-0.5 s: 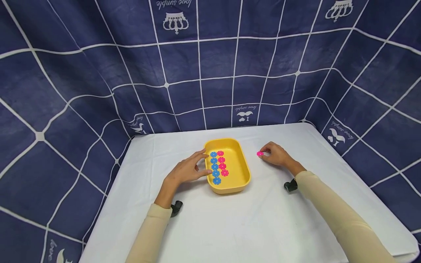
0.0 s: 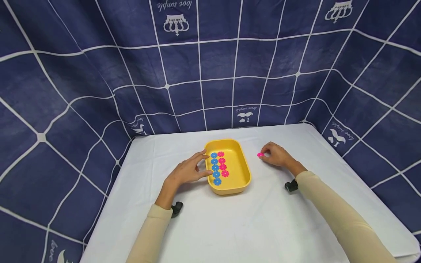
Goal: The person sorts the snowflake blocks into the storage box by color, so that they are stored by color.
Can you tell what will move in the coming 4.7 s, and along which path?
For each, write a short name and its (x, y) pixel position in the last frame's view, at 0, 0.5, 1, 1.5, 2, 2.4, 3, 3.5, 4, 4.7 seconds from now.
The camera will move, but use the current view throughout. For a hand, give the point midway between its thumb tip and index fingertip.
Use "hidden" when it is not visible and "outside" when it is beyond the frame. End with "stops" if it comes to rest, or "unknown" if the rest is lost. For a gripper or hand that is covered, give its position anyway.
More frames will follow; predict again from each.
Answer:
pink snowflake block: (261, 155) (261, 150) (261, 143) (261, 144) (262, 148) (251, 156) (237, 164) (224, 173) stops
right hand: (261, 157) (261, 152) (260, 144) (260, 145) (262, 149) (251, 157) (236, 167) (222, 176) stops

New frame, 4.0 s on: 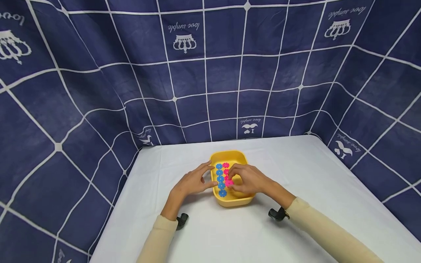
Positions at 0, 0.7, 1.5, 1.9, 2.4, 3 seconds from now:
pink snowflake block: (230, 183) (229, 184) (230, 190) stops
right hand: (227, 186) (227, 188) (228, 192) (230, 194) (229, 196) (225, 191)

